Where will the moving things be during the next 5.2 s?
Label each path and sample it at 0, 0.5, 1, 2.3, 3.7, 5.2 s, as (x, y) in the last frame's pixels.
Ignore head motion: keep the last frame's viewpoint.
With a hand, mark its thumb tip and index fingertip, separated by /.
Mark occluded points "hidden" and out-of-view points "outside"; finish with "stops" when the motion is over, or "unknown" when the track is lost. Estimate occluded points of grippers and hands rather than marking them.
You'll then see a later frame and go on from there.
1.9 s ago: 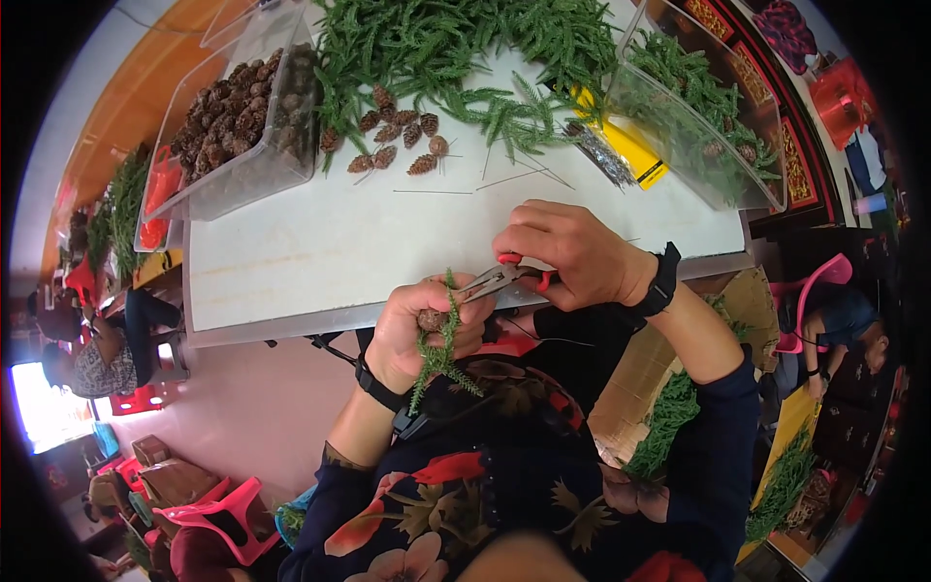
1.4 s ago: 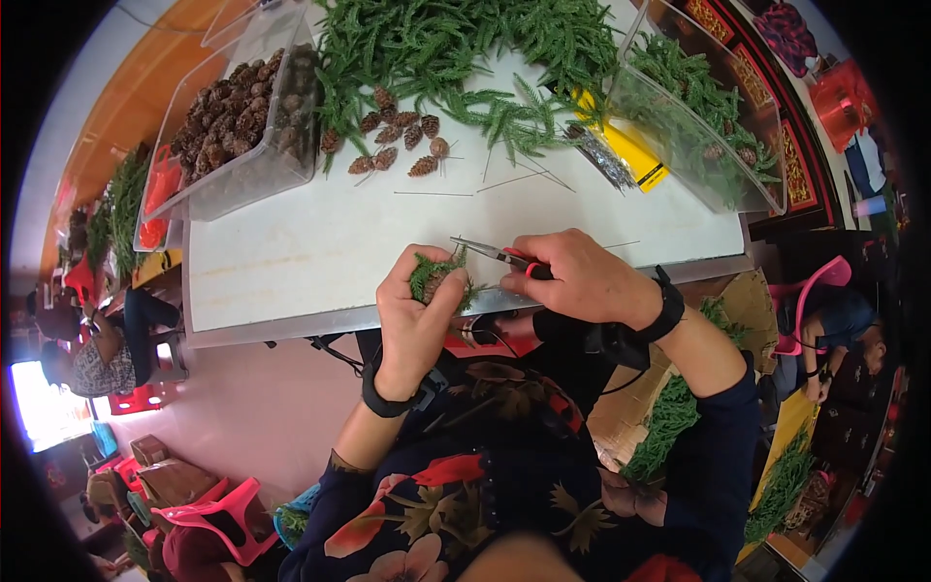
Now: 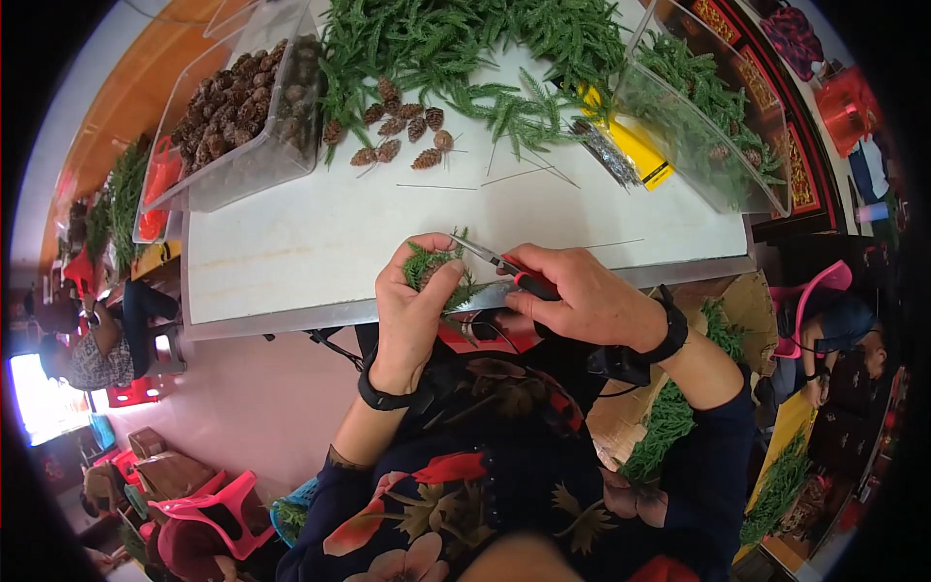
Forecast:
red-handled needle-nose pliers: (502, 263) (497, 241) (509, 252) (507, 265) (505, 272) (500, 285)
green sprig with pine cone attached: (435, 272) (450, 271) (437, 264) (447, 270) (448, 271) (444, 289)
left hand: (457, 264)/(450, 245) (457, 261)/(456, 248) (457, 263)/(450, 245) (461, 265)/(460, 252) (462, 269)/(459, 255) (460, 288)/(453, 274)
right hand: (515, 302)/(511, 272) (532, 270)/(525, 218) (530, 296)/(508, 234) (512, 316)/(501, 266) (509, 316)/(503, 270) (508, 333)/(505, 282)

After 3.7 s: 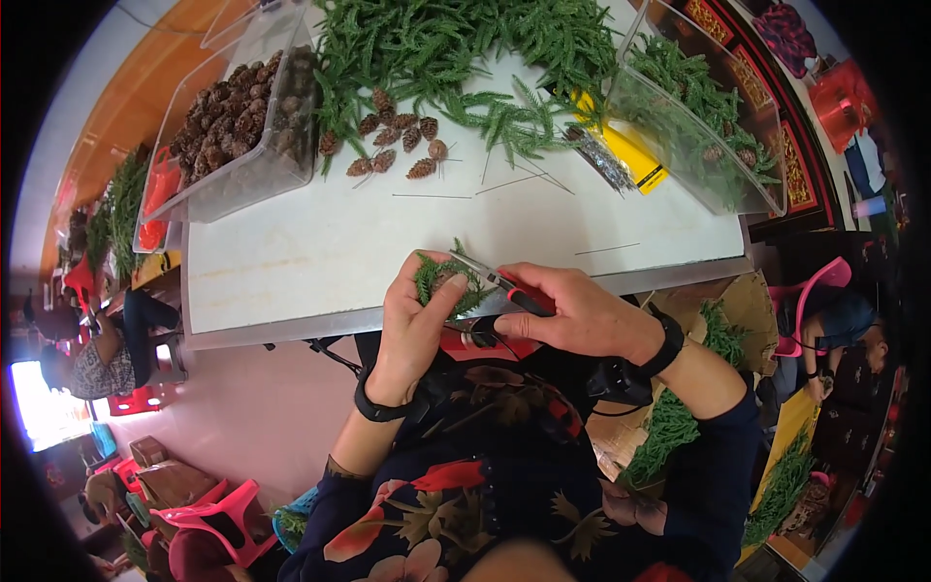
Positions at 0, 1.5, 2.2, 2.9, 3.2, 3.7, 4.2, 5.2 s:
red-handled needle-nose pliers: (499, 281) (494, 294) (819, 129) (522, 219) (509, 210) (515, 203) (530, 207) (516, 212)
small pine cone on wire: (438, 150) (438, 150) (438, 150) (438, 150) (438, 150) (438, 150) (438, 150) (454, 116)
left hand: (458, 279)/(454, 264) (456, 297)/(449, 284) (429, 285)/(422, 262) (440, 282)/(436, 271) (441, 282)/(438, 271) (458, 275)/(447, 265) (463, 280)/(453, 273) (430, 266)/(420, 230)
right hand: (504, 324)/(498, 278) (504, 341)/(501, 290) (802, 118)/(792, 122) (530, 258)/(536, 212) (522, 247)/(530, 201) (540, 220)/(544, 182) (553, 222)/(554, 187) (509, 126)/(508, 118)

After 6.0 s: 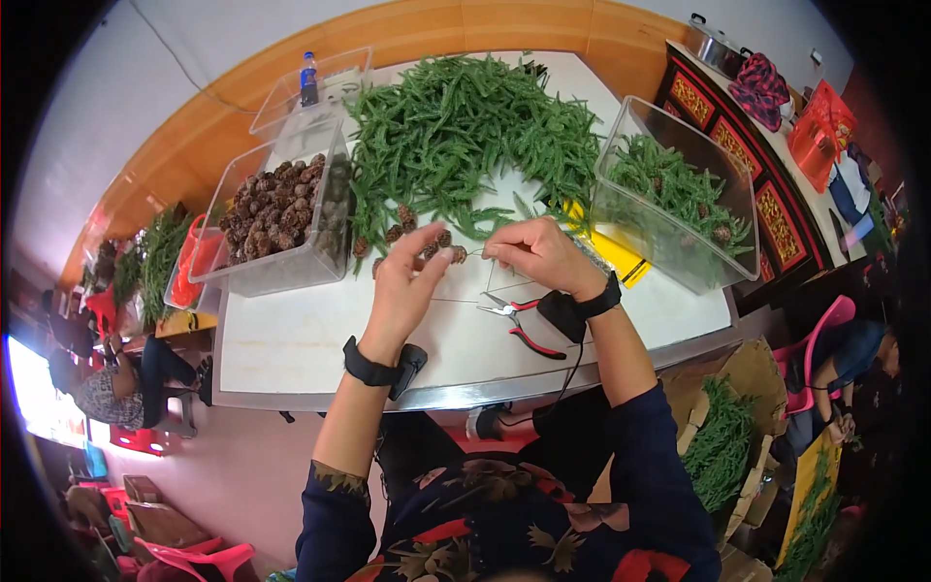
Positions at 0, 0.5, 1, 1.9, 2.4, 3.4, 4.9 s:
small pine cone on wire: (457, 255) (495, 253) (570, 200) (516, 246) (521, 258) hidden (507, 242)
green artificial pine sprig: hidden hidden (511, 232) (491, 208) (497, 232) (478, 233) (479, 242)
left hand: (444, 255)/(438, 234) (483, 244)/(485, 237) (500, 237)/(492, 219) (478, 229)/(478, 232) (478, 231)/(464, 203) (460, 220)/(455, 210) (462, 230)/(471, 227)
right hand: (495, 248)/(489, 253) (500, 227)/(484, 229) (582, 185)/(564, 183) (516, 233)/(505, 244) (514, 247)/(509, 256) (538, 216)/(529, 224) (497, 254)/(507, 228)

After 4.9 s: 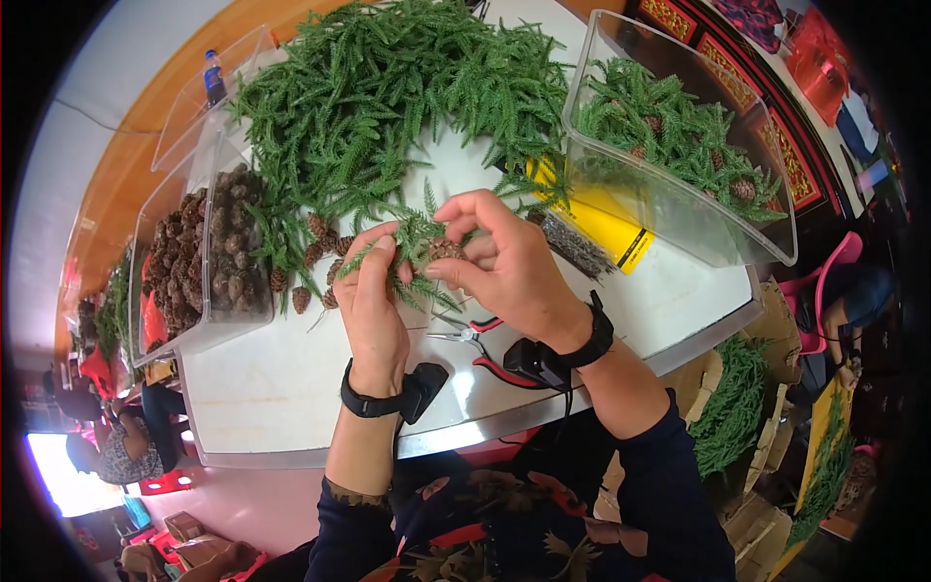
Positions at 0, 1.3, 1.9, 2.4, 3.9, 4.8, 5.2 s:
small pine cone on wire: (445, 253) (449, 259) (432, 369) (441, 448) (460, 456) (443, 469) (438, 466)
green artificial pine sprig: (412, 250) (415, 250) (408, 361) (443, 436) (445, 445) (444, 458) (444, 449)
left hand: (383, 240)/(398, 229) (430, 247)/(422, 239) (419, 336)/(422, 327) (426, 413)/(437, 405) (452, 427)/(457, 422) (449, 441)/(457, 431) (439, 429)/(443, 417)
right hand: (437, 266)/(445, 226) (437, 277)/(450, 232) (445, 342)/(444, 324) (445, 409)/(443, 399) (477, 429)/(476, 418) (459, 440)/(464, 429) (463, 428)/(465, 414)

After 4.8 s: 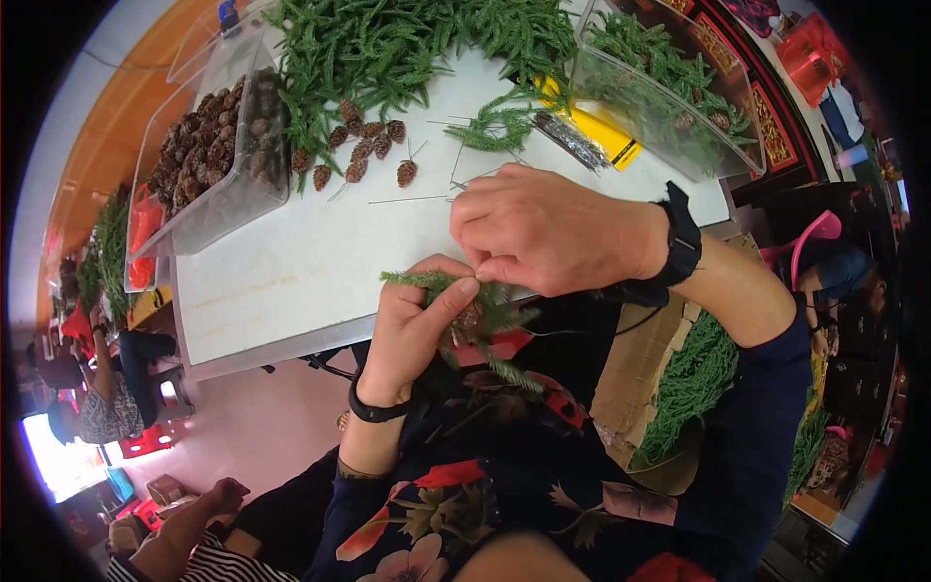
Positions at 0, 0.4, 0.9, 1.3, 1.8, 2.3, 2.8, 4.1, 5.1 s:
red-handled needle-nose pliers: (490, 198) (490, 198) (490, 198) (490, 198) (490, 198) (490, 198) (490, 204) (481, 267) (483, 271)
small pine cone on wire: (467, 316) (459, 317) (465, 328) (458, 328) (454, 332) (450, 336) (441, 316) (428, 311) (429, 330)
green artificial pine sprig: (468, 303) (467, 298) (467, 306) (465, 312) (455, 301) (461, 322) (453, 309) (440, 304) (446, 322)
left hand: (473, 287)/(479, 282) (461, 281)/(463, 272) (470, 295)/(474, 289) (458, 287)/(464, 284) (453, 289)/(455, 285) (454, 293)/(460, 289) (442, 285)/(443, 282) (418, 282)/(424, 279) (427, 298)/(433, 280)
right hand: (487, 276)/(492, 263) (489, 268)/(492, 252) (481, 280)/(484, 266) (488, 266)/(476, 252) (482, 275)/(481, 255) (492, 275)/(468, 271) (518, 236)/(517, 185) (511, 291)/(506, 264) (500, 299)/(500, 277)

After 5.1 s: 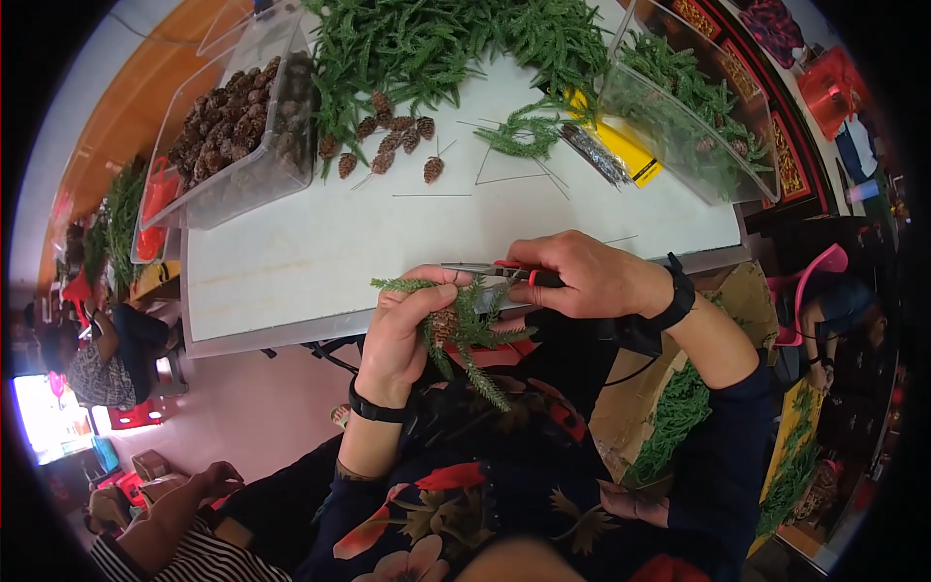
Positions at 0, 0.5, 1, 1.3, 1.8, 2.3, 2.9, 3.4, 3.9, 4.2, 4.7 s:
red-handled needle-nose pliers: (503, 271) (503, 268) (508, 268) (512, 239) (510, 267) (510, 271) (510, 266) (510, 271) (510, 270) (503, 256) (509, 259)
small pine cone on wire: (444, 324) (440, 325) (454, 320) (448, 313) (449, 313) (455, 313) (455, 312) (449, 307) (450, 308) (450, 296) (445, 302)
green artificial pine sprig: (461, 319) (458, 315) (467, 309) (459, 301) (459, 296) (465, 296) (466, 298) (463, 296) (462, 298) (460, 300) (455, 294)
left hand: (444, 292)/(452, 276) (443, 292)/(453, 275) (453, 289)/(462, 275) (447, 282)/(456, 268) (442, 279)/(448, 262) (452, 282)/(455, 264) (451, 278)/(456, 262) (446, 274)/(453, 261) (444, 275)/(451, 262) (439, 271)/(452, 262) (437, 271)/(444, 262)
right hand: (517, 300)/(517, 278) (520, 300)/(525, 270) (530, 294)/(543, 271) (527, 271)/(553, 246) (522, 301)/(541, 274) (519, 302)/(540, 280) (517, 302)/(547, 278) (519, 302)/(539, 280) (520, 301)/(537, 275) (535, 255)/(537, 233) (537, 287)/(533, 252)

